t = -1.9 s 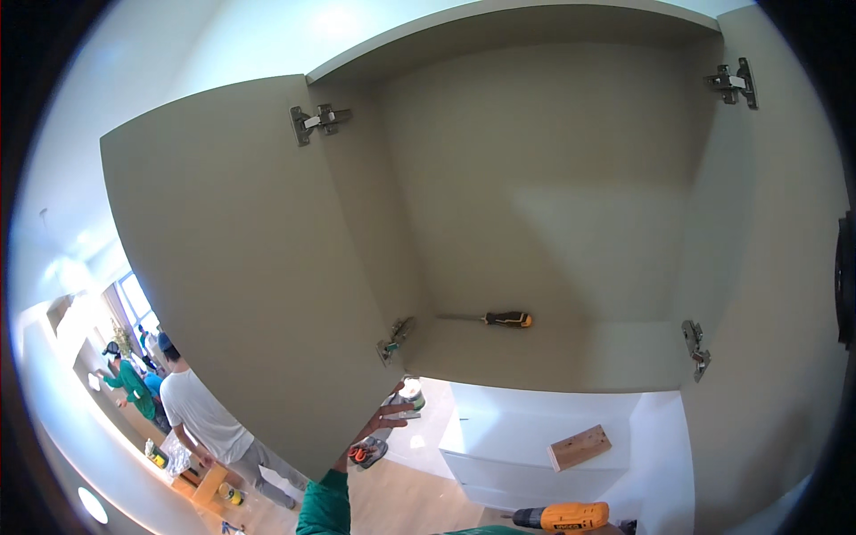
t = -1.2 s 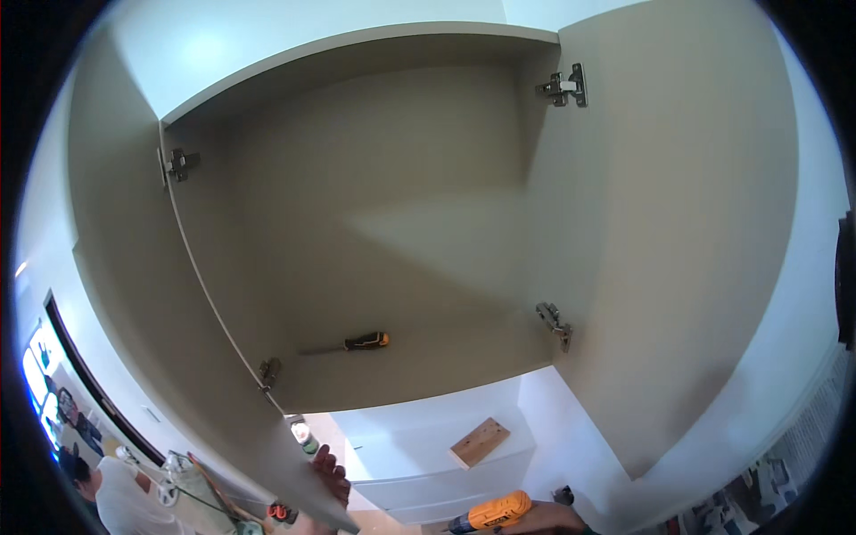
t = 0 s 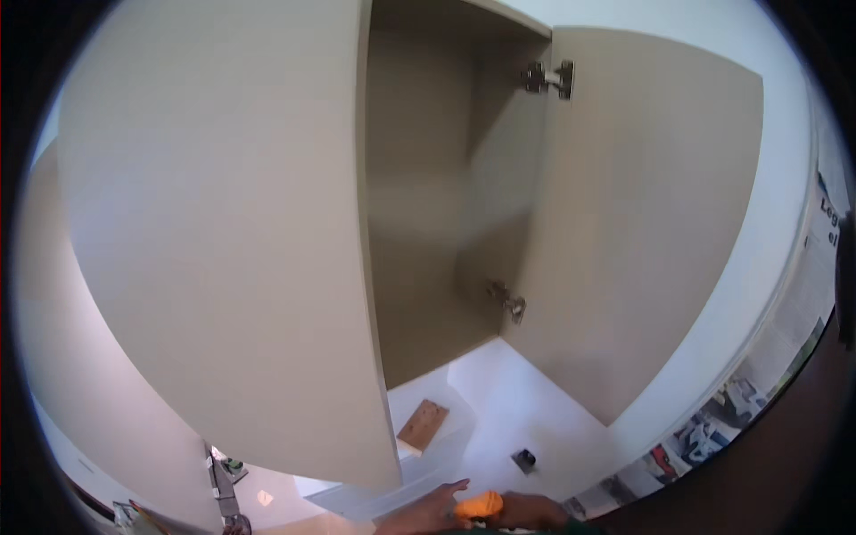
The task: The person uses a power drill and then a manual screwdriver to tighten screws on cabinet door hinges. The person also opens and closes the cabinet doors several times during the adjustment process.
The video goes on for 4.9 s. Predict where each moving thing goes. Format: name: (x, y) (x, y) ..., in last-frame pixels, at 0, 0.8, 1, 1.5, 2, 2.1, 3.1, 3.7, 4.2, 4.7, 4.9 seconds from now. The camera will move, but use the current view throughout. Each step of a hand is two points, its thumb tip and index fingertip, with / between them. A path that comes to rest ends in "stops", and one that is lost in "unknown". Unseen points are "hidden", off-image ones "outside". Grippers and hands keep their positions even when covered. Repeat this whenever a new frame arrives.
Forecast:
orange cordless drill: (479, 507) (424, 520) (422, 519) (433, 527) outside outside outside outside outside outside outside
beige cabinet door with plastic film remnants: (642, 207) (623, 268) (612, 279) (566, 322) (530, 343) (454, 382) stops
left hand: (468, 521)/(464, 486) (427, 534)/(419, 519) (425, 534)/(419, 518) outside/(426, 525) outside/(401, 534) outside/(398, 534) outside outside outside outside outside
right hand: (490, 524)/(487, 515) (628, 392)/(671, 361) (630, 397)/(673, 365) (663, 415)/(669, 373) (611, 433)/(585, 426) (568, 446)/(551, 450) (310, 466)/(303, 450) (310, 457)/(307, 454) (318, 440)/(314, 427) (344, 499)/(345, 482) (394, 523)/(399, 508)

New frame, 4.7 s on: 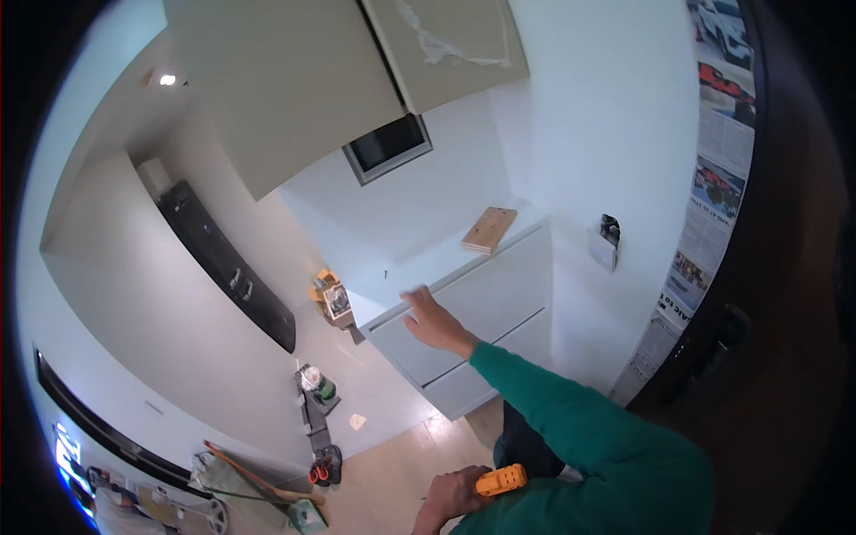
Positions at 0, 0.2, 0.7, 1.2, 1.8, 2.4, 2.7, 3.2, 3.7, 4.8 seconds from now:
orange cordless drill: (500, 480) (501, 480) (524, 486) (525, 491) (528, 480) (527, 476) (529, 471) (533, 462) (531, 457) (522, 471)
left hand: (493, 496)/(490, 474) (494, 494)/(493, 472) (510, 498)/(515, 473) (513, 504)/(516, 479) (515, 492)/(515, 471) (513, 491)/(512, 470) (517, 487)/(512, 466) (518, 482)/(514, 462) (521, 473)/(520, 450) (508, 486)/(507, 463)
right hand: (408, 321)/(409, 298) (477, 370)/(483, 351) (500, 416)/(503, 394) (496, 420)/(500, 398) (498, 414)/(502, 392) (496, 414)/(499, 393) (500, 408)/(503, 387) (507, 407)/(509, 387) (507, 401)/(507, 380) (496, 408)/(497, 388)

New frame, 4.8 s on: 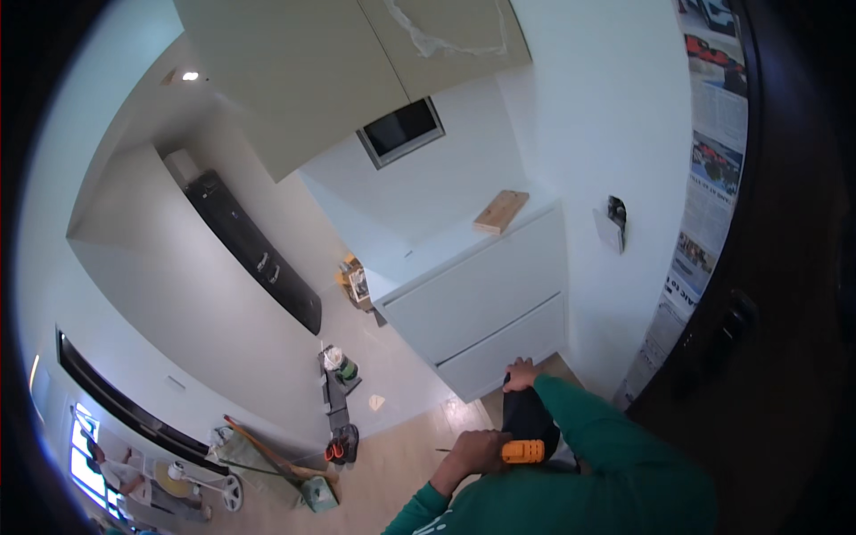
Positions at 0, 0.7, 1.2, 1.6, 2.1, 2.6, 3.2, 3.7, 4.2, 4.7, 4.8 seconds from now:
orange cordless drill: (522, 452) (529, 461) (537, 461) (527, 447) (523, 430) (495, 430) (511, 421) (518, 422) (477, 382) (403, 256) (405, 251)
left hand: (506, 467)/(507, 443) (510, 470)/(514, 450) (517, 467)/(521, 452) (519, 455)/(519, 436) (513, 436)/(507, 421) (488, 444)/(484, 427) (504, 437)/(503, 418) (506, 436)/(510, 417) (481, 388)/(470, 379) (405, 251)/(402, 263) (407, 247)/(402, 257)
right hand: (505, 391)/(508, 372) (503, 396)/(506, 376) (503, 399)/(506, 380) (402, 297)/(405, 286) (239, 150)/(238, 104) (259, 161)/(242, 125) (448, 358)/(450, 347) (512, 375)/(510, 377) (520, 370)/(511, 380) (435, 285)/(440, 263) (436, 272)/(439, 253)

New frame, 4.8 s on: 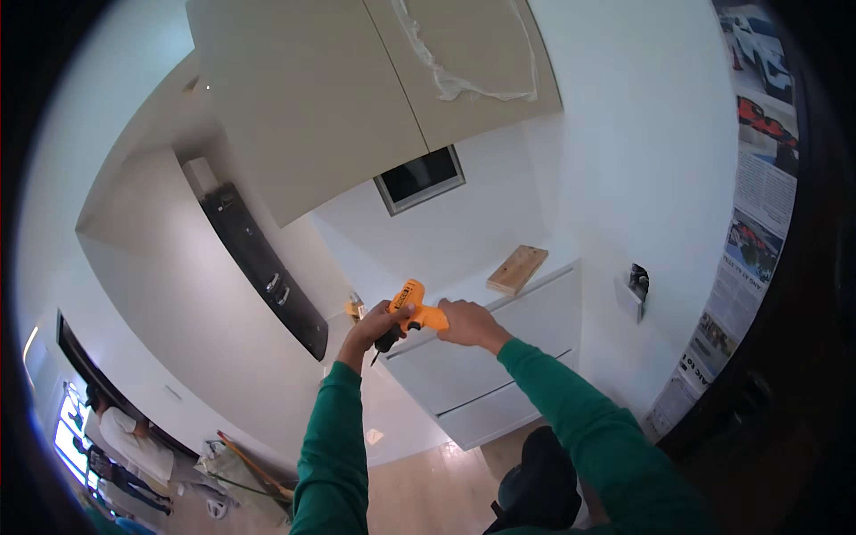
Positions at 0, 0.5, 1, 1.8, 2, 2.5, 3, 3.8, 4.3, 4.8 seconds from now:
beige cabinet door with plastic film remnants: (468, 60) (468, 60) (468, 60) (468, 60) (468, 60) (468, 60) (484, 113) (487, 103) (504, 87) (573, 45)
left hand: (415, 306)/(409, 313) (425, 305)/(412, 304) (425, 304)/(405, 292) (384, 270)/(365, 239) (291, 189)/(268, 166) (278, 155)/(252, 153) (281, 161)/(269, 149) (285, 166)/(271, 156) (323, 141)/(293, 110) (403, 125)/(405, 114)
right hand: (442, 333)/(448, 313) (445, 321)/(451, 303) (438, 321)/(446, 298) (547, 487)/(572, 466) (562, 451)/(581, 434) (475, 160)/(474, 163) (468, 121)/(461, 134) (485, 118)/(469, 133) (521, 111)/(494, 126) (595, 135)/(581, 148)

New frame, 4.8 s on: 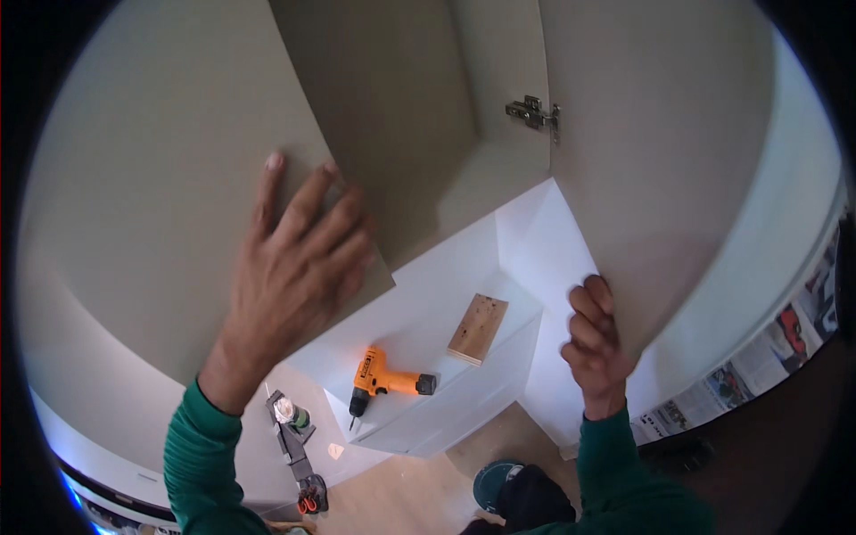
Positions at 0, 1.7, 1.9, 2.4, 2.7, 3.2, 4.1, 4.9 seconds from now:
black and yellow screwdriver: hidden hidden hidden (521, 236) (495, 218) (456, 292) (306, 397) (309, 390)
plain beige cabinet door: (174, 201) (134, 81) (130, 64) (128, 103) stops
beige cabinet door with plastic film remnants: (655, 160) (690, 64) (690, 64) (690, 64) (690, 64) (682, 73) (425, 49) (411, 79)
left hand: (352, 248)/(354, 227) (337, 147)/(316, 141) (343, 144)/(323, 140) (525, 264)/(481, 204) (508, 245)/(497, 220) (441, 331)/(451, 275) (302, 437)/(308, 377) (304, 426)/(304, 374)
right hand: (631, 285)/(613, 308) (357, 243)/(349, 235) (389, 219)/(376, 210) (521, 317)/(540, 268) (613, 300)/(672, 243) (708, 244)/(742, 222) (373, 253)/(406, 206) (429, 248)/(454, 231)

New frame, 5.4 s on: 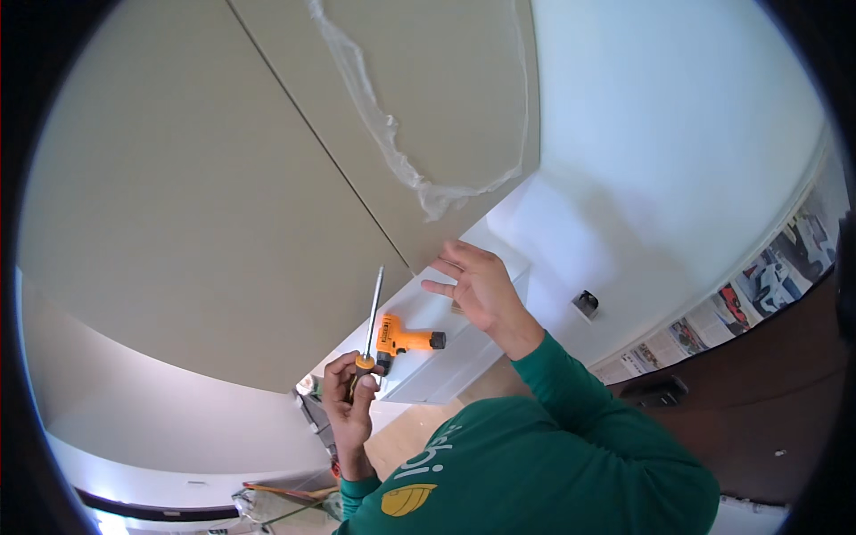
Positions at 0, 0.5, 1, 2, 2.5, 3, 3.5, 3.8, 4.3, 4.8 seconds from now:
black and yellow screwdriver: (366, 354) (431, 284) (466, 178) (442, 166) (440, 167) (443, 163) (450, 171) (451, 173) (443, 164) (460, 181)
beige cabinet door with plastic film remnants: (421, 107) (618, 130) (639, 173) stops
left hand: (370, 376)/(356, 357) (426, 315)/(414, 297) (463, 205)/(454, 185) (430, 190)/(416, 174) (427, 194)/(413, 179) (428, 185)/(419, 180) (439, 182)/(428, 191) (439, 180)/(429, 195) (438, 177)/(421, 182) (456, 194)/(438, 201)
right hand: (455, 239)/(445, 245) (577, 273)/(551, 272) (565, 259)/(535, 251) (476, 130)/(461, 145) (473, 130)/(461, 146) (481, 127)/(464, 140) (483, 130)/(468, 144) (483, 130)/(468, 144) (482, 126)/(466, 139) (497, 157)/(475, 163)

